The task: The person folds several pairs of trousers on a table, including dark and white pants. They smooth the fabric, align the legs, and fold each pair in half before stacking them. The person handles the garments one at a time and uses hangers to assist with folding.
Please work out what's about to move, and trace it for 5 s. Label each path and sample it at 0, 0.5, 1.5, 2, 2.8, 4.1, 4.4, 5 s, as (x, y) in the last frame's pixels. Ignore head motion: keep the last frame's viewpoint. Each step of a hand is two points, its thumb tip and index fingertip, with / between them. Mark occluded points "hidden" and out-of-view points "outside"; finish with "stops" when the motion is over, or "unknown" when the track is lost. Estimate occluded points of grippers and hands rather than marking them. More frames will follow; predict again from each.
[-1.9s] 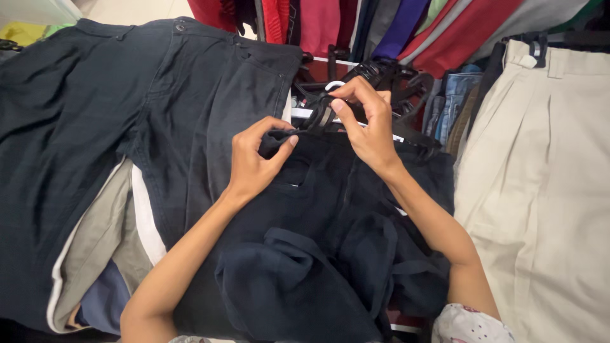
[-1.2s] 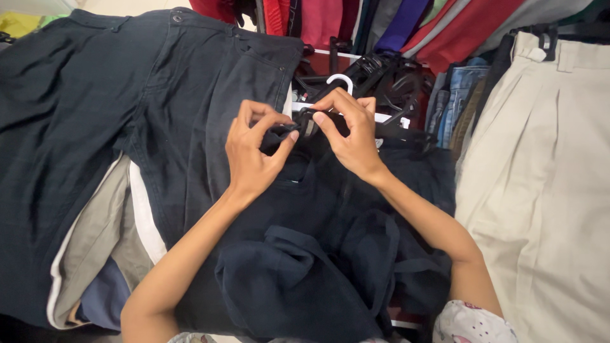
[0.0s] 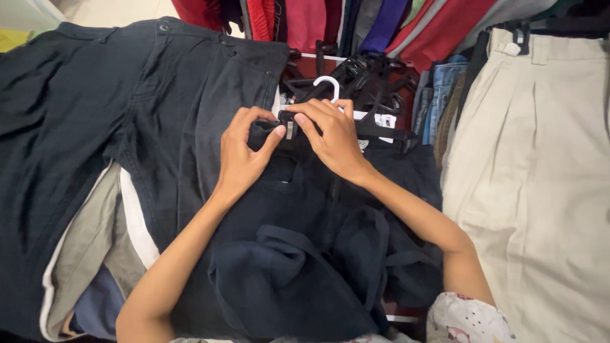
navy trousers: (324, 233) (327, 222) (330, 219) (343, 219) (364, 218) (372, 207) (378, 207) (377, 211)
black clip hanger: (362, 129) (343, 121) (355, 113) (354, 100) (317, 107) (357, 105) (357, 105) (356, 110)
left hand: (282, 129)/(271, 120) (283, 129)/(268, 125) (271, 121)/(257, 120) (267, 116)/(255, 112) (399, 113)/(395, 94) (458, 101)/(450, 101) (461, 101)/(451, 100) (456, 109)/(449, 108)
right hand: (296, 118)/(290, 111) (423, 102)/(432, 95) (416, 158)/(423, 133) (463, 133)/(453, 128) (447, 157)/(454, 139) (457, 152)/(461, 144) (461, 152)/(468, 143) (459, 150)/(464, 147)

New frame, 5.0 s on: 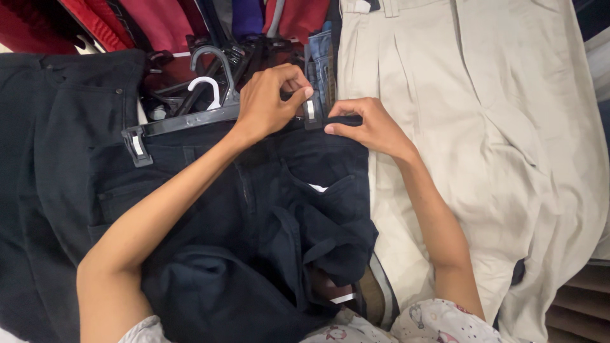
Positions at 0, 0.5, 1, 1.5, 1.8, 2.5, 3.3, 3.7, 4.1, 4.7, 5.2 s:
navy trousers: (243, 224) (245, 223) (244, 223) (233, 230) (225, 248) (235, 243) (223, 228) (229, 221) (224, 232) (211, 242) (228, 233)
black clip hanger: (225, 111) (225, 113) (226, 114) (216, 130) stops
left hand: (310, 90)/(305, 90) (313, 96)/(306, 95) (314, 97)/(307, 97) (223, 154)/(224, 142) (173, 288)/(205, 253) (180, 301)/(217, 278) (142, 193)/(140, 181) (150, 174)/(145, 161) (193, 259)/(200, 202) (126, 236)/(66, 244) (195, 259)/(193, 230)
right hand: (326, 130)/(332, 125) (326, 119)/(333, 111) (326, 108)/(330, 107) (320, 110)/(325, 101) (303, 164)/(290, 149) (295, 204)/(302, 201) (309, 147)/(328, 132) (327, 144)/(323, 136) (354, 208)/(310, 146) (345, 164)/(351, 166) (301, 158)/(308, 140)

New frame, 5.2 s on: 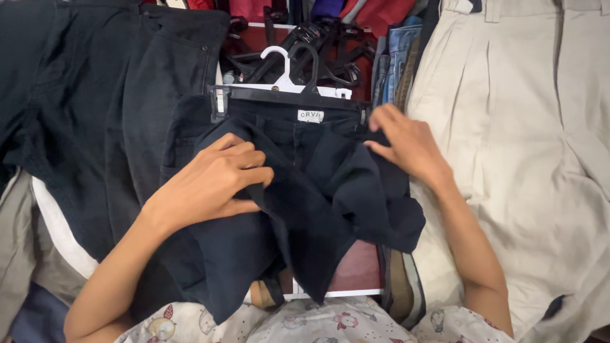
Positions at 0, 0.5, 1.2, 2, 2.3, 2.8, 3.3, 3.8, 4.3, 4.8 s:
navy trousers: (291, 195) (291, 195) (287, 193) (280, 201) (282, 199) (285, 200) (286, 199) (286, 193) (285, 185) (332, 195)
black clip hanger: (301, 98) (301, 98) (301, 98) (301, 98) (301, 98) (301, 98) (314, 109) (308, 102) (303, 85) (356, 92)
left hand: (260, 211)/(266, 184) (216, 142)/(190, 150) (236, 190)/(233, 154) (186, 174)/(205, 117) (209, 151)/(187, 91) (218, 145)/(190, 113) (216, 142)/(209, 118) (199, 129)/(186, 122) (198, 123)/(189, 103) (236, 130)/(240, 115)
right hand: (366, 142)/(377, 126) (381, 198)/(365, 146) (382, 153)/(375, 140) (375, 153)/(374, 135) (365, 180)/(378, 125) (362, 171)/(383, 105) (362, 169)/(392, 123) (377, 151)/(395, 130) (392, 124)/(389, 93) (458, 122)/(444, 104)

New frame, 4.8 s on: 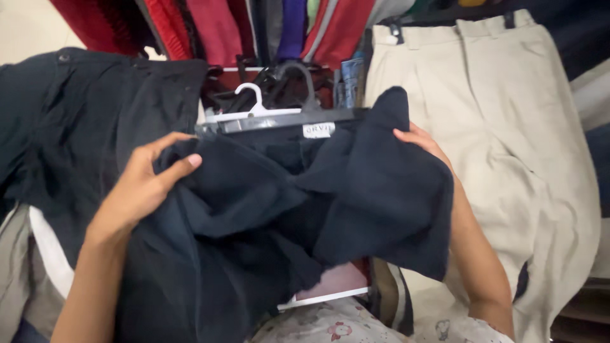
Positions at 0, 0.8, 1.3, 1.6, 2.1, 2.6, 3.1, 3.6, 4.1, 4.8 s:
navy trousers: (295, 210) (485, 252) (520, 212) (518, 166) (480, 126) (452, 105) (463, 82) (476, 91) (490, 98) (483, 103)
black clip hanger: (300, 116) (500, 154) (531, 122) (520, 76) (479, 40) (453, 21) (474, 7) (493, 1) stops
left hand: (200, 161)/(202, 148) (390, 182)/(390, 175) (443, 148)/(439, 143) (443, 102)/(440, 100) (413, 61)/(403, 56) (396, 26)/(381, 21) (417, 13)/outside (448, 151)/(451, 135) (500, 153)/(502, 128) (529, 148)/(559, 129)
right hand: (395, 133)/(384, 120) outside outside outside (570, 56)/(579, 40) (531, 40)/(545, 21) (569, 46)/(584, 25) (581, 172)/(591, 140) (601, 174)/outside (605, 182)/outside

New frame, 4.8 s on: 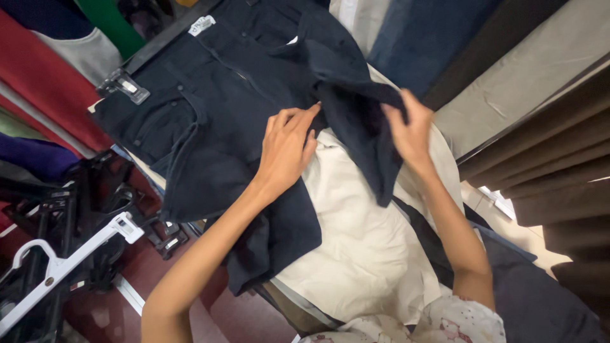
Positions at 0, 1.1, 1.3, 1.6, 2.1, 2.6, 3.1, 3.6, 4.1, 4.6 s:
navy trousers: (253, 119) (256, 122) (257, 119) (254, 116) (261, 123) (261, 120) (264, 121) (267, 122) (273, 125) (273, 126)
left hand: (314, 134)/(318, 105) (335, 112)/(341, 92) (332, 108)/(339, 97) (331, 100)/(336, 94) (325, 99)/(333, 93) (334, 117)/(342, 117) (333, 142)/(337, 140) (335, 154)/(336, 146) (338, 158)/(343, 150) (333, 158)/(338, 151)
right hand: (387, 106)/(390, 96) (417, 194)/(426, 165) (421, 189)/(439, 153) (415, 185)/(433, 162) (536, 171)/(552, 170) (545, 212)/(559, 204) (474, 160)/(471, 161) (432, 151)/(439, 148) (465, 145)/(466, 143) (479, 169)/(486, 176)

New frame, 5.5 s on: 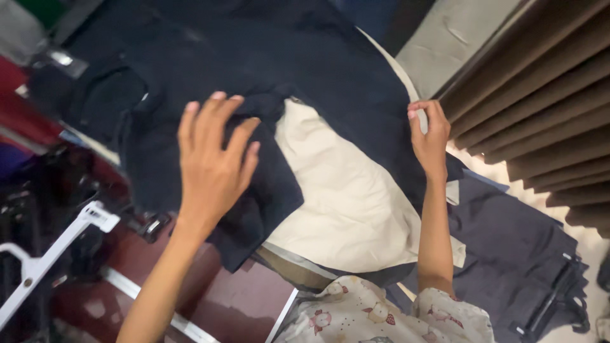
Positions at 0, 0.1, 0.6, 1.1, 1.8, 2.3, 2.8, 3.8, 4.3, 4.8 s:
navy trousers: (248, 95) (254, 99) (240, 121) (244, 136) (253, 144) (266, 140) (259, 134) (274, 136) stops
left hand: (252, 145)/(251, 121) (224, 147)/(215, 123) (183, 179)/(126, 136) (292, 211)/(294, 162) (261, 246)/(256, 210) (242, 192)/(260, 181) (303, 188)/(299, 177) (251, 176)/(258, 160) (212, 195)/(219, 192) (236, 213)/(237, 205)
right hand: (413, 110)/(414, 109) (402, 108)/(402, 107) (322, 138)/(328, 128) (317, 162)/(312, 143) (390, 172)/(377, 168) (452, 179)/(444, 176) (354, 190)/(358, 177) (372, 179)/(377, 177) (408, 195)/(412, 186) (372, 178)/(378, 172)

